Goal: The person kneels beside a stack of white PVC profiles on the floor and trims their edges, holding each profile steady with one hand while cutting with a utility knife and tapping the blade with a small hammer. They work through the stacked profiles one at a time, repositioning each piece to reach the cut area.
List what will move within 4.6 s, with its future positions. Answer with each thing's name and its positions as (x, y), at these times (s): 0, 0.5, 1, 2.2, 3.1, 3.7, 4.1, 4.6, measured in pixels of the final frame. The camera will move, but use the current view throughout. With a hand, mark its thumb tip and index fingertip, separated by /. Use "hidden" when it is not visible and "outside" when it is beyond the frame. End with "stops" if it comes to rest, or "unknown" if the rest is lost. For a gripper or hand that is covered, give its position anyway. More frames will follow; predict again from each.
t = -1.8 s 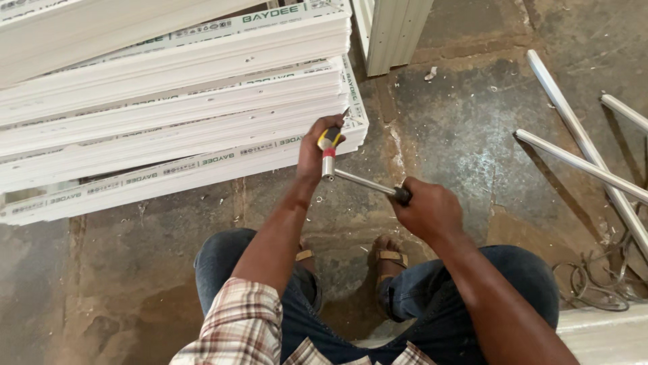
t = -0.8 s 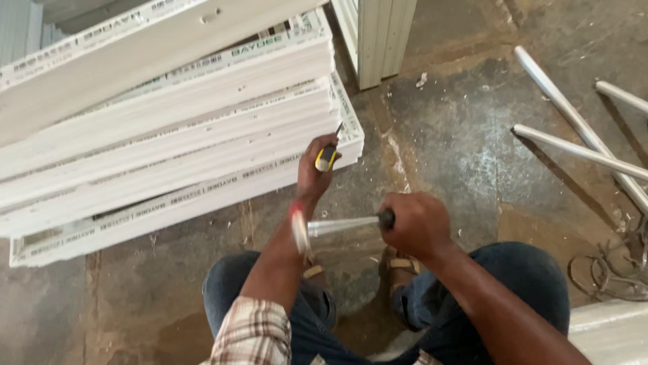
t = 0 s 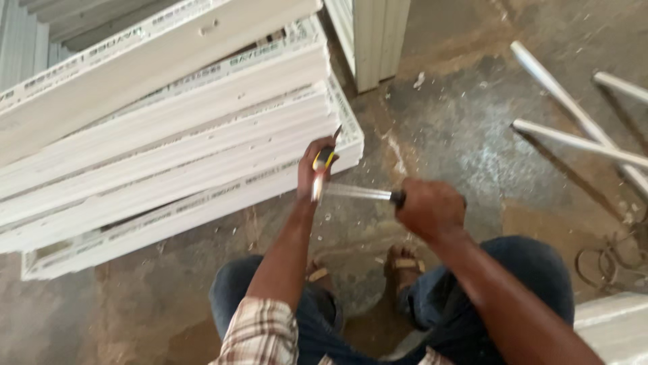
chisel with yellow and black handle: (327, 153) (366, 184) (383, 180) (296, 144) (307, 141) stops
small hammer with red tip and black grip: (375, 195) (457, 136) (432, 152) (386, 144) (375, 153) (390, 132) (374, 162) (362, 183)
left hand: (336, 155)/(334, 142) (362, 183)/(374, 173) (382, 193)/(383, 169) (306, 143)/(289, 125) (319, 139)/(298, 116) stops
right hand: (402, 196)/(407, 197) (434, 159)/(440, 167) (422, 160)/(423, 164) (389, 142)/(381, 150) (371, 151)/(373, 156) (387, 133)/(386, 139) (370, 159)/(372, 165) (359, 179)/(362, 192)

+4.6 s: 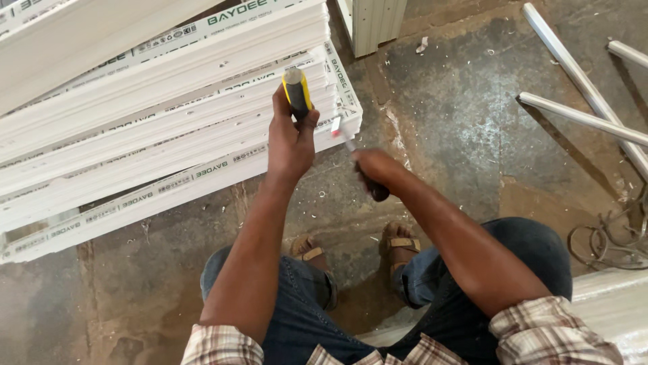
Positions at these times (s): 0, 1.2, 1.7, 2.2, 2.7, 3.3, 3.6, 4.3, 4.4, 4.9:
chisel with yellow and black handle: (301, 109) (301, 109) (299, 109) (301, 108) (302, 109) (307, 108) (302, 114) (353, 137) (375, 158) (351, 158)
small hammer with red tip and black grip: (359, 159) (399, 106) (377, 142) (382, 133) (370, 145) (394, 137) (445, 111) (446, 103) (439, 106) (427, 93)
left hand: (313, 112)/(289, 80) (314, 110)/(289, 77) (312, 108)/(285, 77) (313, 108)/(290, 77) (315, 110)/(291, 77) (320, 111)/(296, 75) (316, 114)/(292, 87) (362, 146)/(367, 123) (373, 167)/(384, 149) (357, 163)/(349, 144)
right hand: (355, 156)/(358, 170) (395, 113)/(392, 121) (374, 149)/(375, 157) (379, 141)/(382, 145) (369, 148)/(371, 151) (387, 139)/(390, 149) (437, 116)/(435, 128) (437, 110)/(434, 119) (430, 118)/(429, 126) (422, 102)/(421, 110)

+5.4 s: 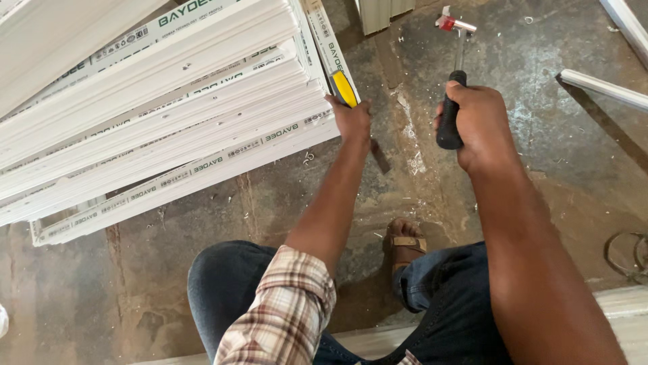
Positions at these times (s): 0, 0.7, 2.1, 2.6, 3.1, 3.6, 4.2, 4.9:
chisel with yellow and black handle: (356, 114) (371, 106) (370, 104) (360, 163) (240, 218) (246, 208) (275, 182) (281, 180)
small hammer with red tip and black grip: (457, 81) (452, 83) (451, 89) (410, 106) (375, 98) (391, 103) (385, 112) (368, 111)
left hand: (369, 100)/(321, 90) (369, 81)/(333, 82) (363, 77)/(331, 68) (382, 146)/(377, 142) (257, 196)/(246, 193) (257, 184)/(250, 185) (293, 168)/(285, 166) (300, 169)/(292, 166)
right hand: (451, 83)/(446, 97) (445, 85)/(442, 97) (443, 91)/(438, 103) (401, 114)/(404, 121) (367, 100)/(365, 104) (384, 88)/(377, 92) (390, 106)/(383, 111) (378, 117)/(376, 119)

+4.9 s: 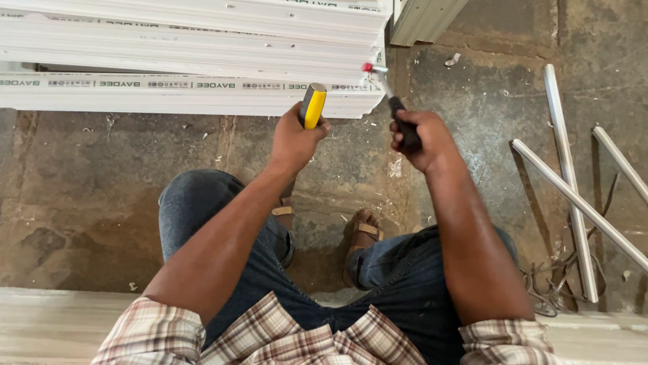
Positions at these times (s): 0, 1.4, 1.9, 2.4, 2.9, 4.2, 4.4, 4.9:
chisel with yellow and black handle: (305, 130) hidden hidden (292, 148) (337, 186) (415, 104) (445, 92) (446, 77)
small hammer with red tip and black grip: (395, 104) hidden hidden hidden (438, 120) (517, 128) (590, 132) (585, 124)
left hand: (328, 127)/(320, 121) (320, 121)/(309, 98) (281, 137)/(274, 114) (291, 155)/(297, 136) (323, 188)/(345, 169) (431, 121)/(468, 103) (461, 102)/(487, 83) (459, 86)/(483, 63)

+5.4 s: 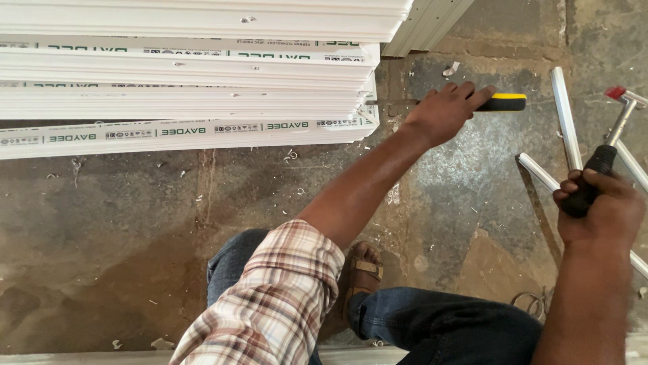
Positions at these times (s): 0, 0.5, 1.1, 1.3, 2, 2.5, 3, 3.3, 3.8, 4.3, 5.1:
chisel with yellow and black handle: (448, 102) (445, 96) (441, 97) (439, 96) (438, 95) (435, 96) (437, 104) (440, 134) (337, 111) (326, 111) (331, 120)
small hammer with red tip and black grip: (604, 154) (566, 153) (600, 162) (564, 168) (576, 162) (593, 172) (590, 165) (567, 147) (534, 127) (488, 137) (466, 140)
left hand: (464, 113)/(489, 87) (462, 99)/(469, 79) (458, 102)/(465, 84) (458, 100)/(464, 87) (457, 98)/(461, 85) (455, 98)/(458, 87) (455, 111)/(460, 99) (453, 144)/(465, 136) (351, 122)/(344, 107) (339, 118)/(331, 104) (342, 125)/(343, 112)
right hand: (590, 174)/(592, 169) (567, 173)/(563, 166) (596, 179)/(588, 171) (574, 191)/(564, 178) (574, 182)/(567, 173) (566, 185)/(561, 184) (587, 174)/(577, 176) (557, 155)/(554, 158) (519, 134)/(516, 136) (462, 161)/(469, 170) (451, 168)/(461, 172)

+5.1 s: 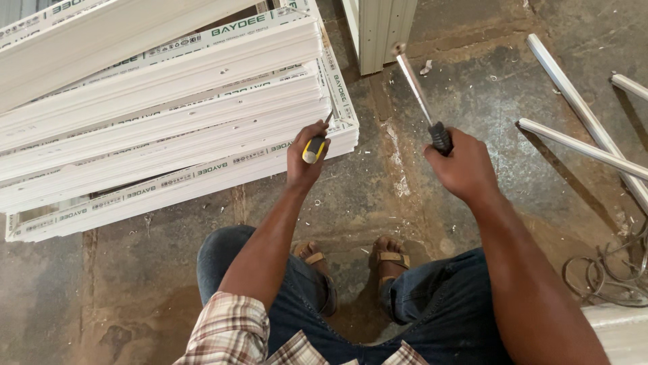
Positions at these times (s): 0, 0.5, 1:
small hammer with red tip and black grip: (431, 122) (391, 180) (364, 226)
right hand: (425, 148)/(439, 150) (405, 188)/(420, 187) (386, 196)/(389, 198)

